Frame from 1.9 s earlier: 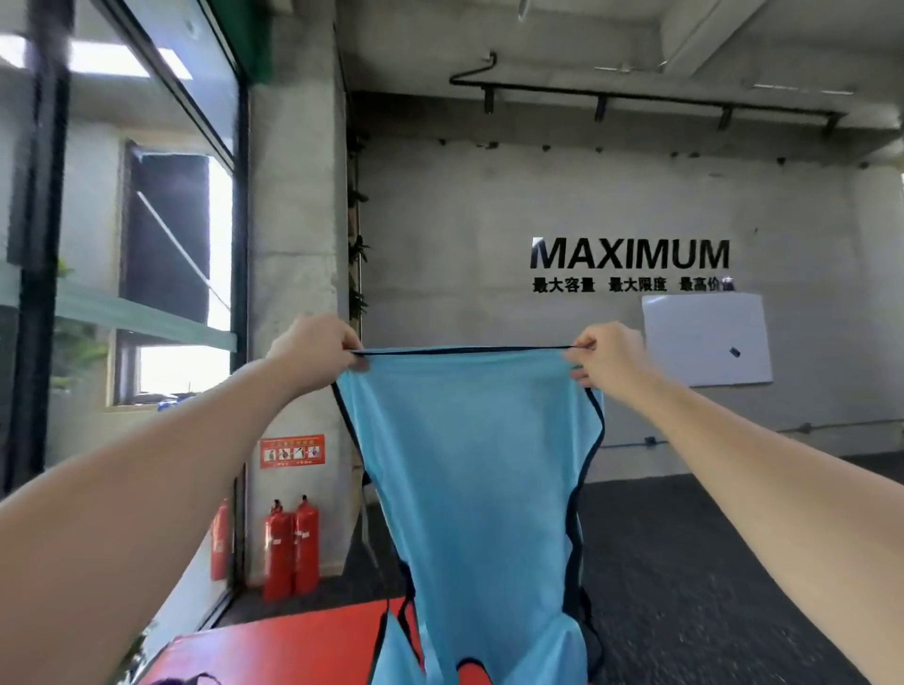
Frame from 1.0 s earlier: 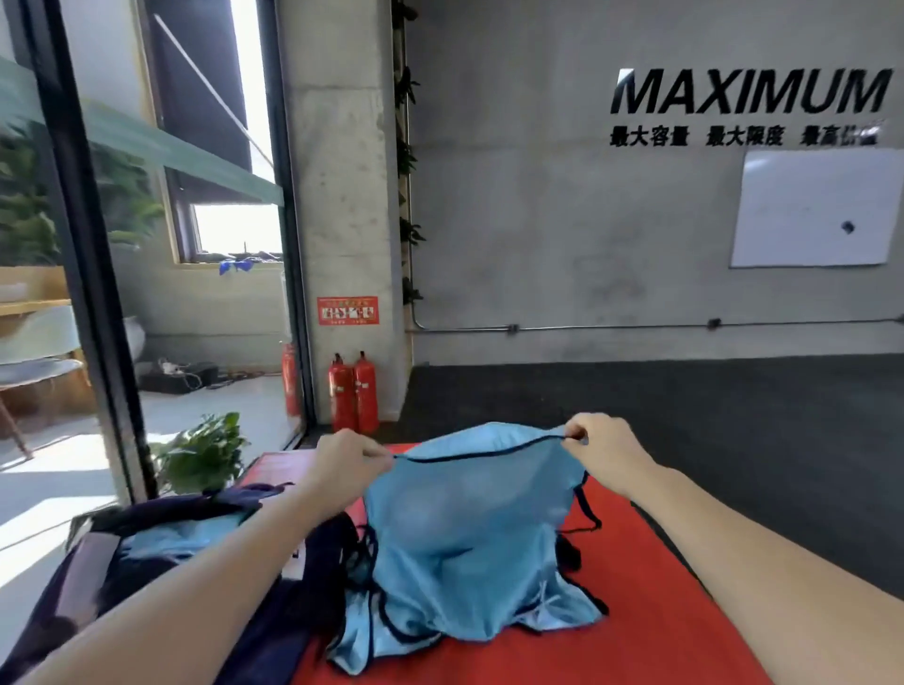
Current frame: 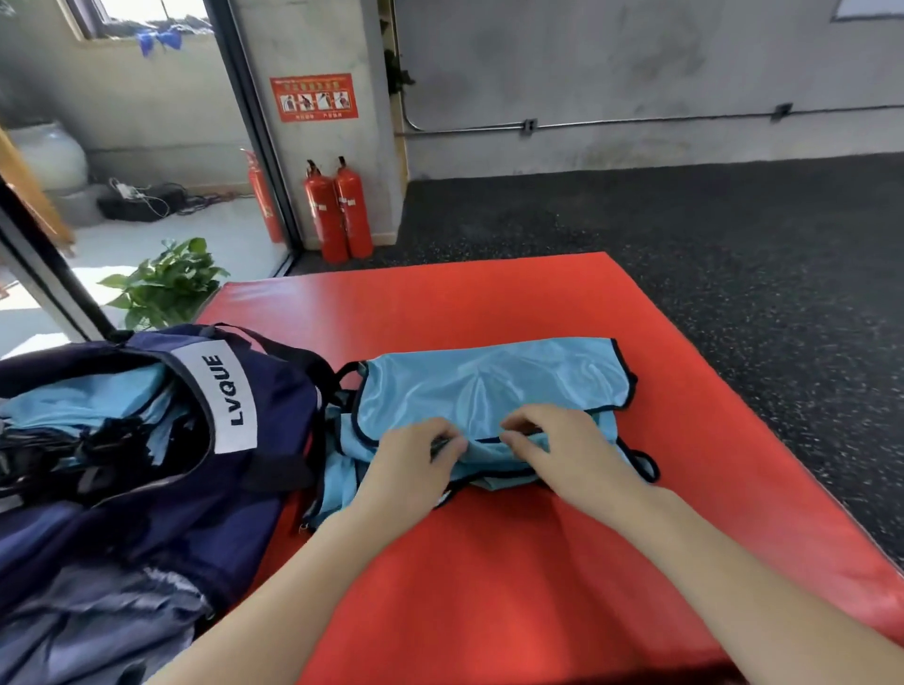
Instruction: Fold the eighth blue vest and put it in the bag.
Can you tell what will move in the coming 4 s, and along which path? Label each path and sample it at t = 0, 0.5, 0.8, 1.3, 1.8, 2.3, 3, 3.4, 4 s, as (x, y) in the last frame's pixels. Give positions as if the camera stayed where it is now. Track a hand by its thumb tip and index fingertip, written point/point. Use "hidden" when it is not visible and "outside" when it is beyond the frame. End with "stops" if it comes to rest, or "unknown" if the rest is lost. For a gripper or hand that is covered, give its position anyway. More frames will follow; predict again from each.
light blue vest with black trim: (477, 417) (481, 419) (482, 423) (482, 427) (484, 450) (493, 461) (509, 493) (502, 512) (497, 479)
left hand: (461, 441)/(463, 454) (456, 396)/(461, 399) (446, 402)/(451, 406) (454, 433)/(458, 428) (456, 511)/(464, 495) (355, 494)/(372, 476) (348, 588)/(361, 569) (387, 664)/(387, 639) (436, 464)/(438, 442)
right hand: (503, 435)/(500, 433) (462, 491)/(471, 445) (447, 491)/(457, 471) (468, 478)/(465, 473) (489, 504)/(488, 498) (609, 493)/(608, 489) (728, 555)/(706, 550) (704, 571)/(682, 570) (511, 469)/(506, 464)

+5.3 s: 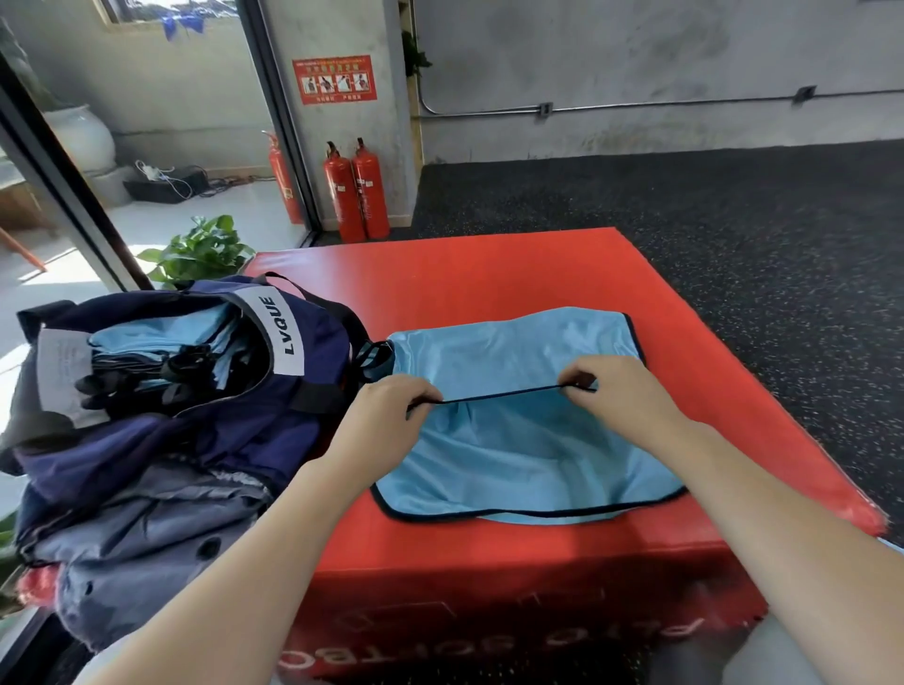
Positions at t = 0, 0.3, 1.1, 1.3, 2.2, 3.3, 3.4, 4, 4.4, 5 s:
light blue vest with black trim: (511, 417) (517, 419) (522, 427) (521, 428) (520, 417) (632, 187) (668, 134) (540, 364) (507, 440) (511, 350)
left hand: (426, 404)/(439, 398) (395, 406)/(408, 389) (425, 521)/(422, 499) (445, 532)/(425, 502) (374, 486)/(395, 474) unknown
right hand: (567, 392)/(559, 388) (628, 399)/(613, 396) (657, 513)/(652, 490) (661, 514)/(647, 500) (671, 489)/(665, 477) unknown

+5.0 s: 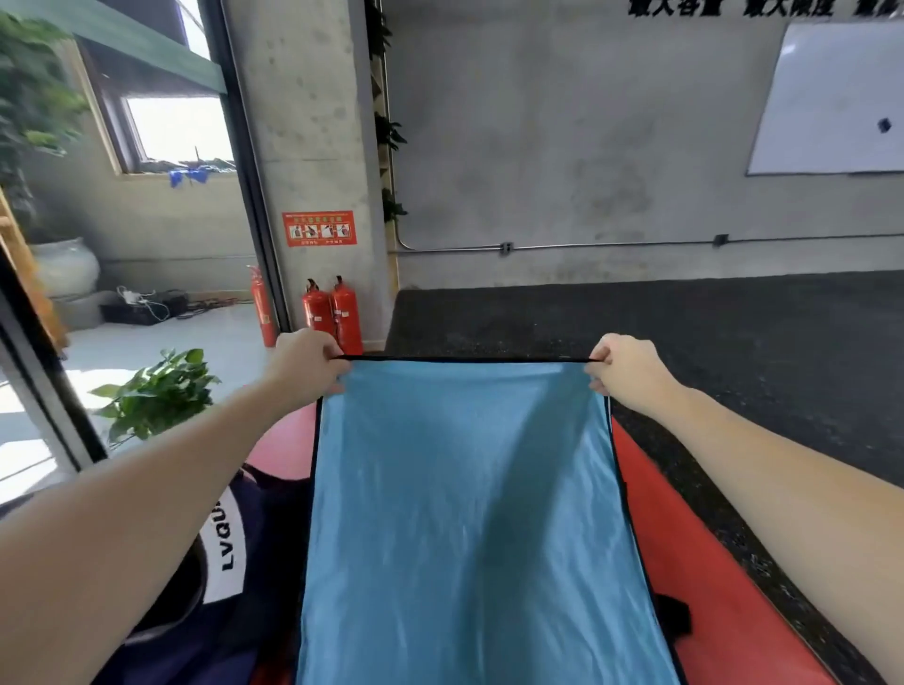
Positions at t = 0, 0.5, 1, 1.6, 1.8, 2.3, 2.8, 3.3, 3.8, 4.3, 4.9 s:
light blue vest with black trim: (477, 544) (462, 223) (471, 566) outside outside outside outside outside outside outside outside
left hand: (345, 368)/(339, 376) (279, 67)/(274, 74) (253, 637)/(260, 640) (289, 668)/outside (314, 625)/(327, 618) (484, 565)/(497, 547) (571, 521)/(582, 516) (562, 508)/(583, 501) (557, 506)/(574, 496) (576, 538)/(568, 513) (424, 615)/(415, 576)
right hand: (592, 368)/(595, 371) (671, 103)/(673, 107) (678, 613)/(686, 614) (739, 663)/(745, 667) (687, 631)/(690, 633) (616, 541)/(622, 533) (612, 521)/(600, 520) (604, 511)/(602, 515) (607, 517)/(590, 504) (617, 536)/(615, 503) (563, 596)/(560, 571)

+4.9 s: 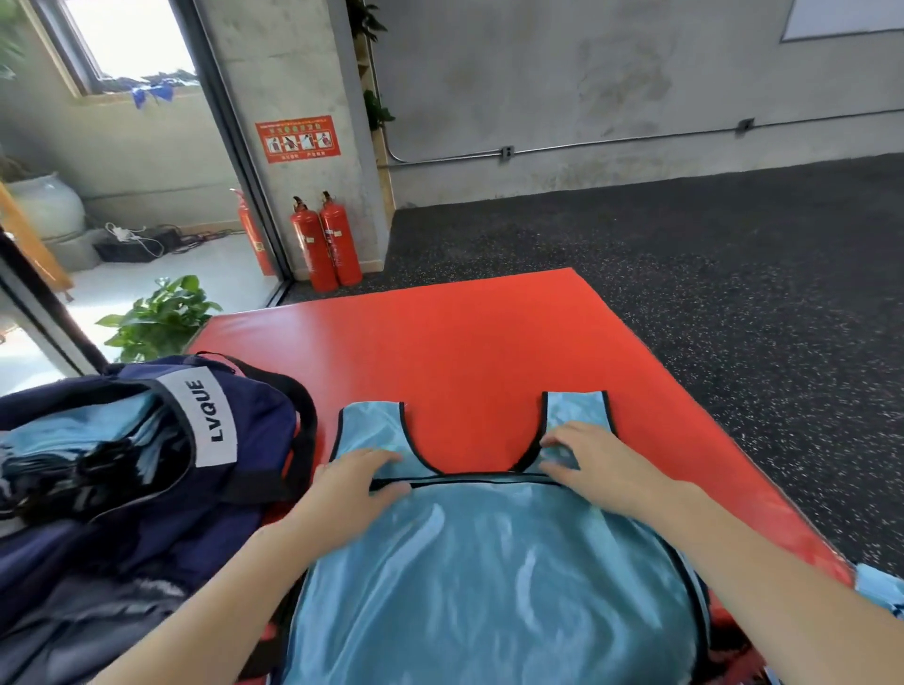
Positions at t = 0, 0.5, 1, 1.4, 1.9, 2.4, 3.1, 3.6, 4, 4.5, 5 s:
light blue vest with black trim: (494, 572) (487, 578) (481, 538) (488, 544) (485, 521) (477, 494) (479, 498) (480, 494) (480, 496) stops
left hand: (408, 484)/(401, 454) (348, 502)/(358, 493) (332, 417)/(333, 406) (351, 441)/(349, 431) (350, 425)/(339, 416) (327, 390)/(326, 391) (340, 421)/(340, 405) (325, 434)/(344, 427) (339, 420)/(346, 405) (366, 400)/(364, 402) (357, 401)/(361, 400)
right hand: (540, 462)/(539, 443) (597, 503)/(593, 487) (595, 405)/(593, 397) (597, 439)/(601, 434) (587, 412)/(594, 410) (587, 362)/(588, 364) (564, 391)/(577, 380) (591, 396)/(590, 398) (570, 393)/(570, 376) (558, 384)/(558, 381) (560, 388)/(556, 383)

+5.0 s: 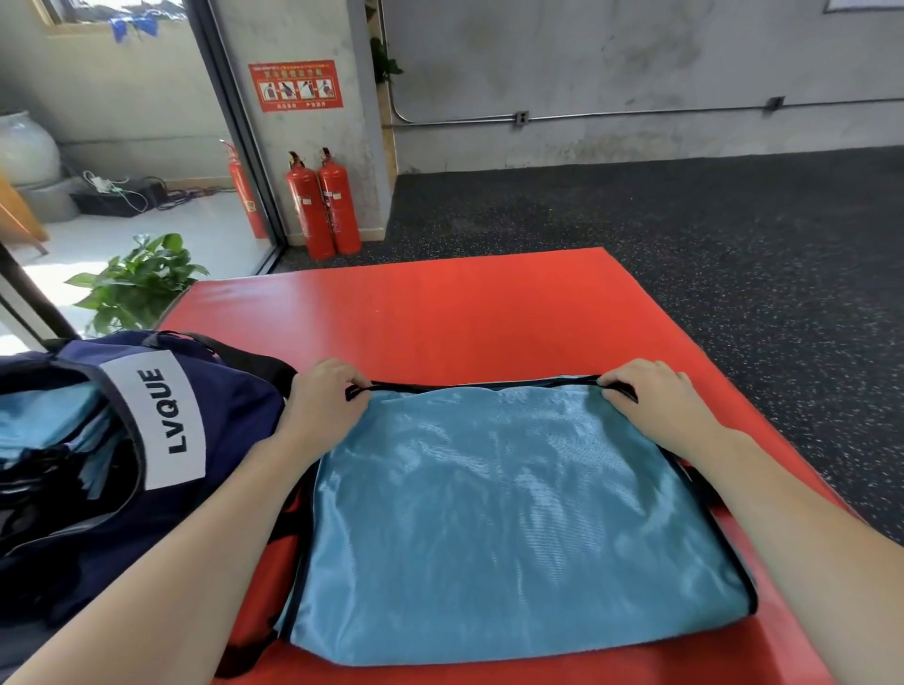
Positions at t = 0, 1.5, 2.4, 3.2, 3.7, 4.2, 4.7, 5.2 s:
light blue vest with black trim: (508, 518) (496, 510) (495, 515) (492, 524) stops
left hand: (363, 393)/(368, 392) (419, 413)/(416, 386) (580, 562)/(565, 503) (688, 560)/(660, 484) (662, 567)/(663, 485) (664, 559)/(661, 484) (667, 538)/(662, 484) (676, 535)/(660, 487)
right hand: (605, 390)/(598, 382) (533, 408)/(541, 389) (692, 495)/(682, 477) (715, 555)/(697, 538) (726, 602)/(711, 574) (728, 602)/(713, 578) (724, 635)/(722, 594) (753, 606)/(731, 559)

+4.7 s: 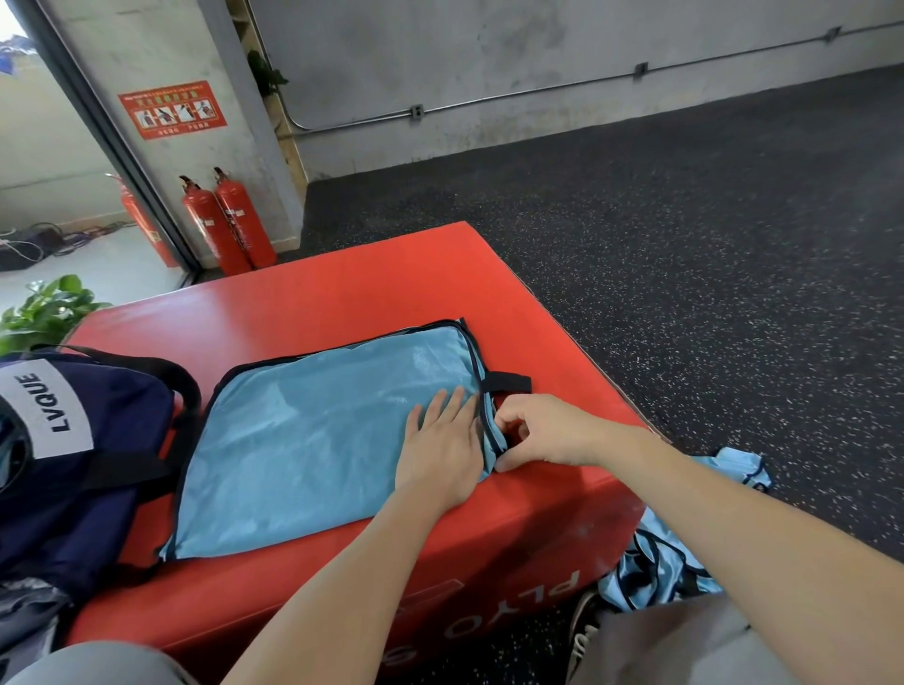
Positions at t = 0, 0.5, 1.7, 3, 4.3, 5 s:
light blue vest with black trim: (333, 439) (332, 440) (343, 433) (393, 361) (342, 452) (335, 480)
left hand: (470, 423)/(472, 388) (473, 418)/(472, 391) (314, 526)/(289, 484) (319, 377)/(300, 358) (276, 630)/(278, 568) (235, 607)/(218, 597)
right hand: (497, 472)/(499, 447) (515, 449)/(503, 422) (507, 477)/(476, 461) (410, 446)/(416, 443) (476, 546)/(469, 505) (485, 536)/(488, 532)

